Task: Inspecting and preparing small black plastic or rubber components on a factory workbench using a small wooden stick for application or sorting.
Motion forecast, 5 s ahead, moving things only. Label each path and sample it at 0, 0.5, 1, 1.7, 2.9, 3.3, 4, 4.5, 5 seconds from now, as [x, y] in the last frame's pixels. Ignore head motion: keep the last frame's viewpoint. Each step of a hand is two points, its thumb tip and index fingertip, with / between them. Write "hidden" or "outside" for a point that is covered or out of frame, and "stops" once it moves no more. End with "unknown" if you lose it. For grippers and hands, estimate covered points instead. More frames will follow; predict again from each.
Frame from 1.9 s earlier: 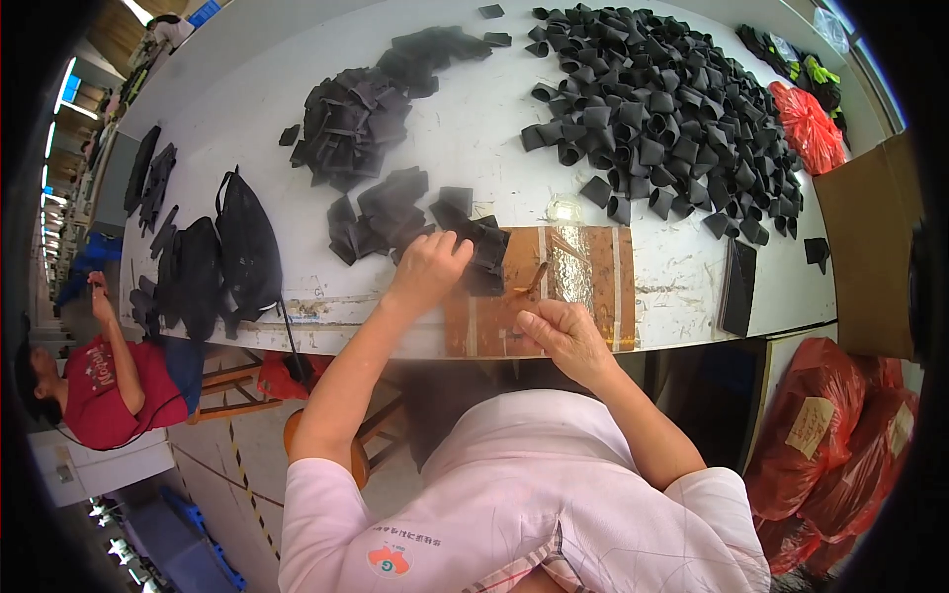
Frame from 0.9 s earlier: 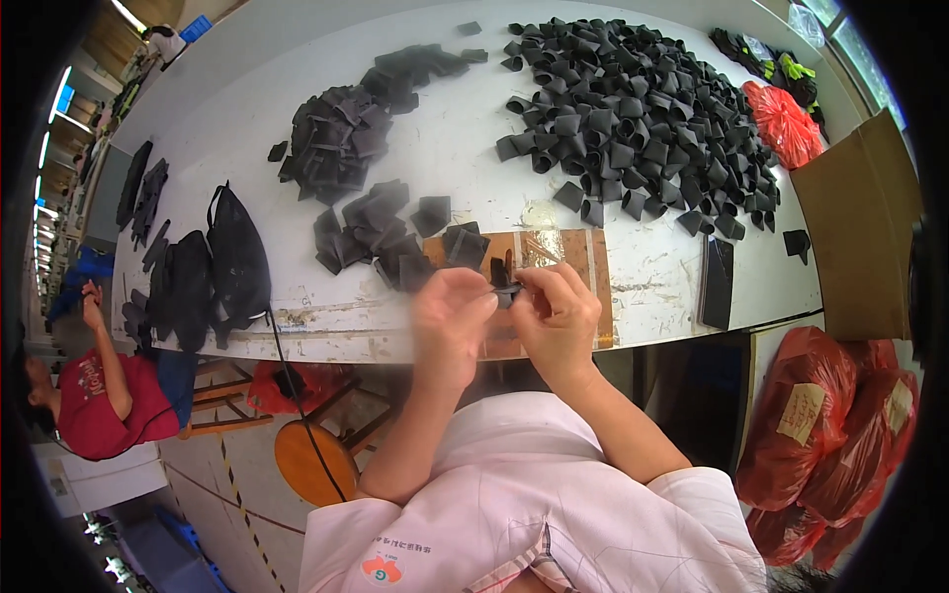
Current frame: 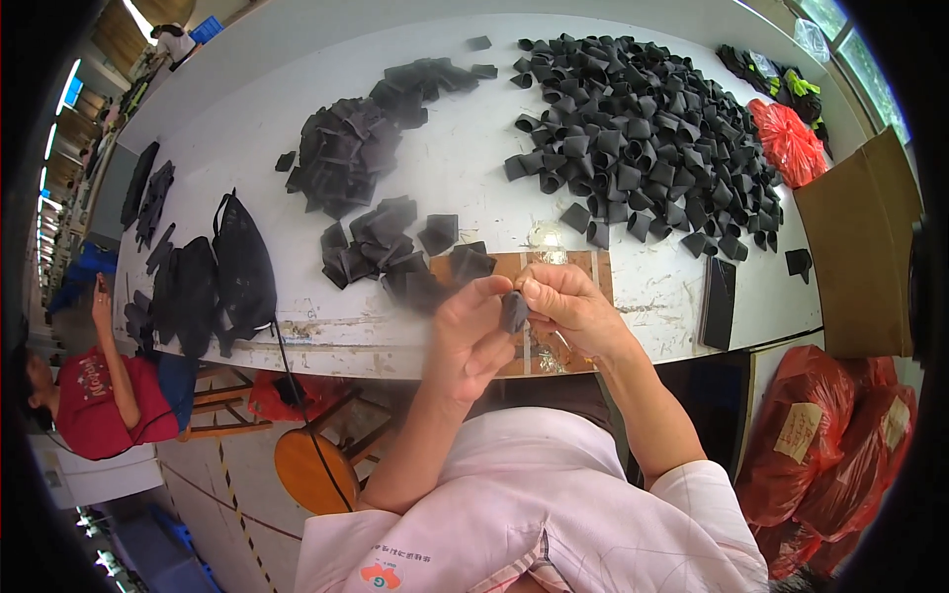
small black fabric sleeve: [513, 311] [518, 296] [505, 293] [553, 278] hidden hidden hidden hidden hidden
small black fabric sleeve: [437, 233] [437, 233] [437, 233] [437, 233] [440, 231] [437, 257] [440, 305] [461, 318] [508, 346]
left hand: [485, 297]/[502, 277] [491, 292]/[495, 280] [486, 290]/[490, 272] [487, 319]/[472, 278] [438, 230]/[422, 226] [423, 257]/[424, 255] [434, 310]/[436, 306] [467, 335]/[465, 334] [493, 334]/[490, 320]
right hand: [524, 273]/[525, 305] [511, 315]/[524, 283] [514, 308]/[526, 293] [565, 284]/[561, 295] [611, 238]/[601, 235] [488, 347]/[490, 340] [466, 319]/[476, 318] [476, 337]/[483, 322] [529, 330]/[522, 339]

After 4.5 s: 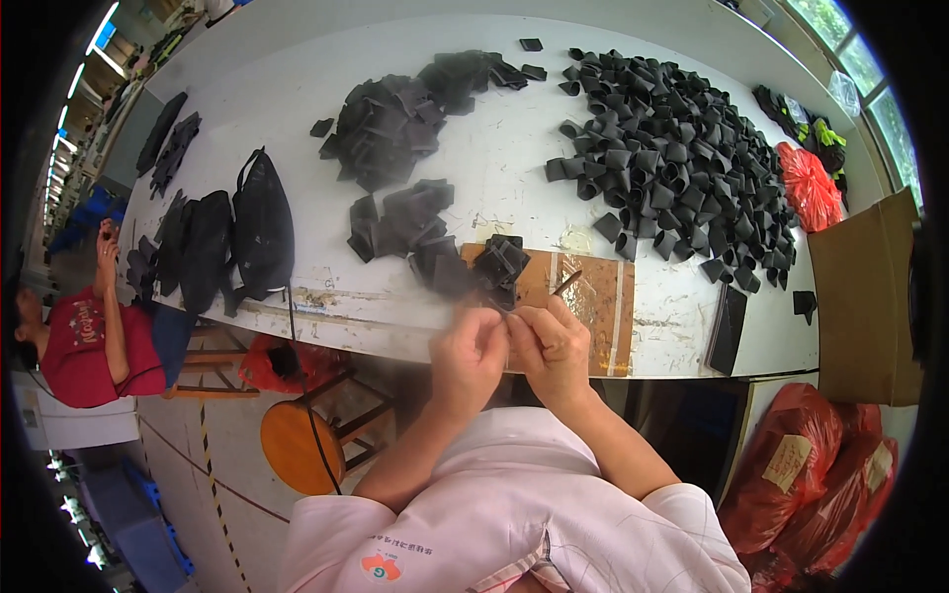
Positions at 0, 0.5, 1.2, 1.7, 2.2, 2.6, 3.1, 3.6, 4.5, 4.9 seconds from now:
small black fabric sleeve: [504, 304] [546, 337] [564, 284] [557, 285] [699, 146] hidden hidden hidden hidden hidden
small black fabric sleeve: hidden hidden hidden hidden hidden [503, 248] [517, 312] [529, 311] [529, 321] [541, 314]
left hand: [497, 324]/[495, 323] [524, 326]/[524, 312] [539, 268]/[521, 228] [507, 272]/[513, 270] [501, 240]/[492, 232] [510, 264]/[503, 261] [485, 307]/[489, 298] [524, 320]/[521, 319] [520, 326]/[520, 324] [525, 315]/[519, 299]
right hand: [507, 328]/[516, 313] [562, 326]/[554, 334] [574, 278]/[580, 266] [558, 300]/[570, 286] [673, 208]/[635, 221] [591, 300]/[570, 322] [513, 323]/[507, 327] [534, 339]/[547, 342] [529, 348]/[542, 317] [560, 318]/[559, 308]

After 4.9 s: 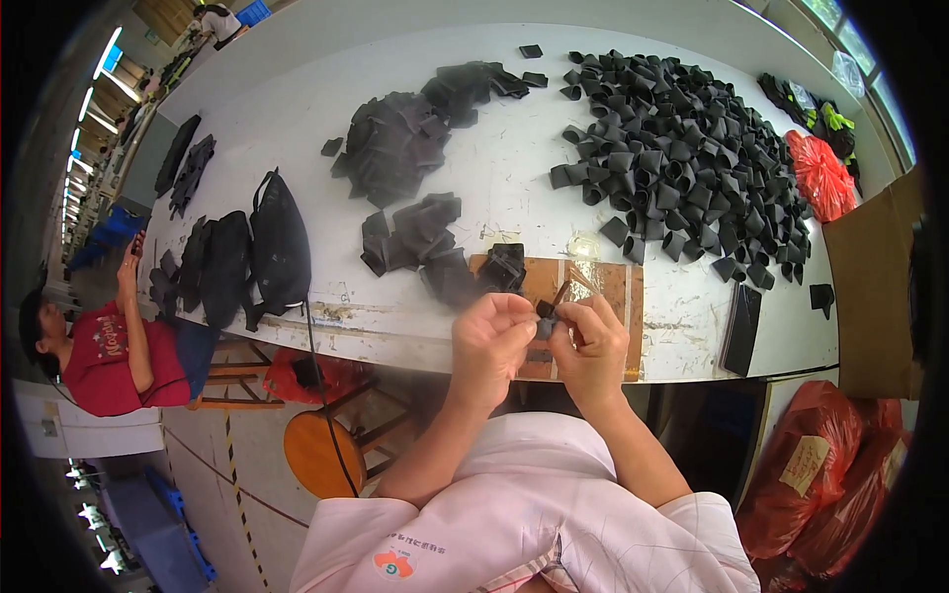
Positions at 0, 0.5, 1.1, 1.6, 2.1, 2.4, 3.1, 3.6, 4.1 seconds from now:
small black fabric sleeve: [544, 322] [554, 316] [565, 298] [559, 291] [553, 288] [566, 290] [550, 266] [544, 286] [555, 298]
left hand: [528, 323]/[522, 307] [528, 312]/[531, 288] [547, 294]/[551, 268] [551, 284]/[549, 282] [540, 283]/[536, 286] [550, 287]/[550, 269] [524, 263]/[520, 245] [512, 282]/[514, 268] [531, 294]/[533, 284]
right hand: [564, 324]/[562, 315] [571, 290]/[563, 320] [561, 312]/[582, 279] [559, 308]/[563, 288] [553, 305]/[556, 289] [555, 305]/[561, 285] [597, 292]/[582, 258] [555, 304]/[564, 281] [560, 311]/[561, 290]

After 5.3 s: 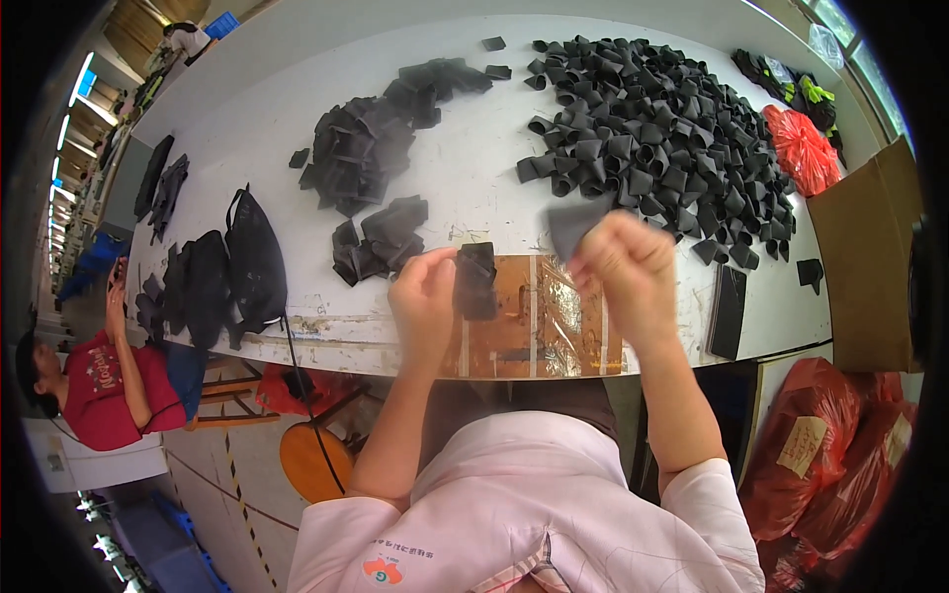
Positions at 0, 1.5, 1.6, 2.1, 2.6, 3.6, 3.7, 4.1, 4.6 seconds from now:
small black fabric sleeve: hidden [527, 336] [529, 328] [525, 337] [513, 302] [505, 295] [501, 297] hidden hidden
left hand: [464, 273]/[466, 261] [517, 346]/[517, 339] [521, 344]/[521, 339] [507, 338]/[507, 320] [485, 300]/[495, 283] [498, 295]/[496, 291] [505, 292]/[500, 292] [496, 273]/[483, 270] [467, 320]/[467, 305]
right hand: [593, 228]/[575, 237] [542, 330]/[554, 314] [537, 344]/[546, 326] [541, 327]/[536, 331] [530, 272]/[533, 304] [535, 313]/[538, 293] [538, 310]/[541, 291] [594, 252]/[580, 265] [497, 333]/[493, 349]

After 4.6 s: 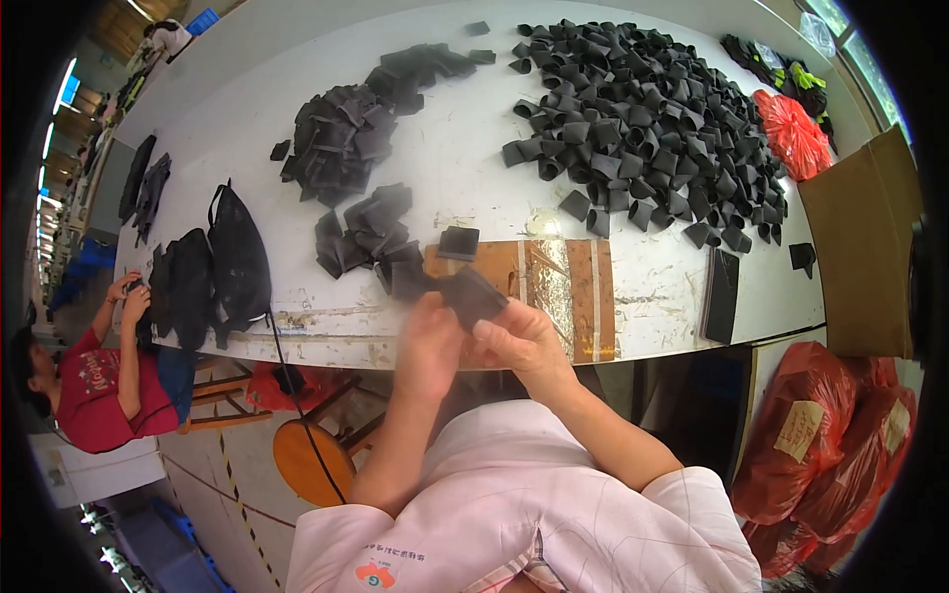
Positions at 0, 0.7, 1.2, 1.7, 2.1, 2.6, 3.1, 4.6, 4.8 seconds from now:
small black fabric sleeve: [473, 298] [503, 333] [490, 325] [496, 309] [510, 322] [504, 298] [488, 285] [499, 291] [488, 281]
left hand: [450, 311]/[449, 296] [485, 342]/[489, 332] [473, 332]/[474, 329] [480, 314]/[481, 316] [495, 325]/[492, 313] [472, 282]/[484, 264] [455, 266]/[461, 263] [484, 297]/[477, 293] [468, 283]/[465, 272]
right hand: [481, 323]/[478, 340] [512, 356]/[520, 328] [516, 339]/[529, 318] [511, 324]/[513, 313] [527, 320]/[527, 323] [512, 259]/[511, 295] [499, 310]/[517, 263] [513, 284]/[515, 276] [521, 277]/[527, 263]

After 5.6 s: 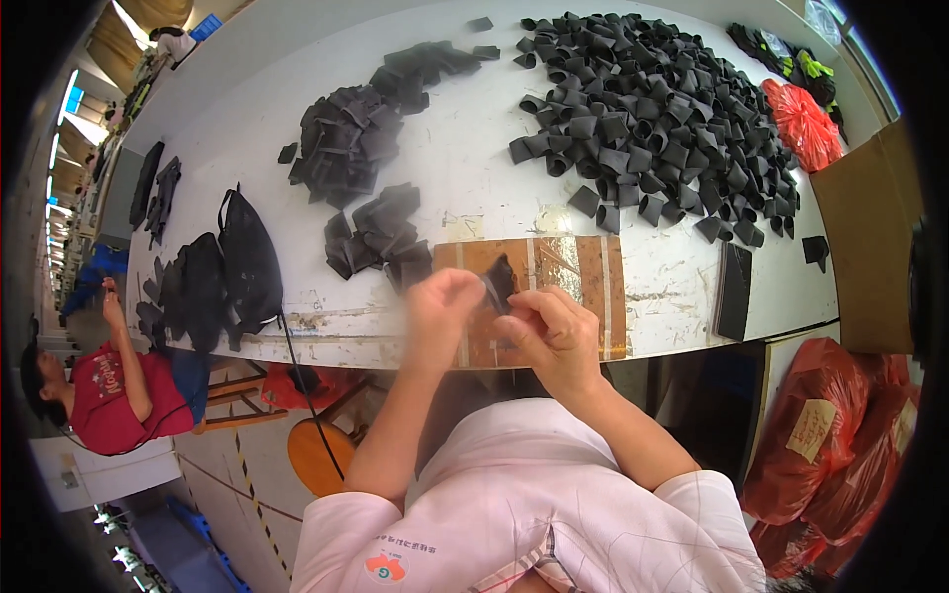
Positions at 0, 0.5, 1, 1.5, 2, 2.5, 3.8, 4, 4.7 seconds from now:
small black fabric sleeve: [498, 283] [525, 319] [515, 306] [514, 284] [506, 288] [505, 291] [494, 290] [511, 281] hidden
left hand: [479, 285]/[479, 288] [509, 323]/[502, 307] [482, 300]/[487, 285] [479, 271]/[494, 251] [474, 270]/[486, 254] [474, 286]/[480, 266] [474, 293]/[477, 282] [490, 285]/[494, 271] [475, 309]/[473, 305]
right hand: [509, 320]/[515, 310] [541, 313]/[540, 305] [535, 272]/[530, 307] [518, 242]/[522, 285] [509, 259]/[505, 290] [505, 319]/[515, 270] [504, 297]/[510, 283] [512, 297]/[515, 283] [514, 338]/[520, 335]

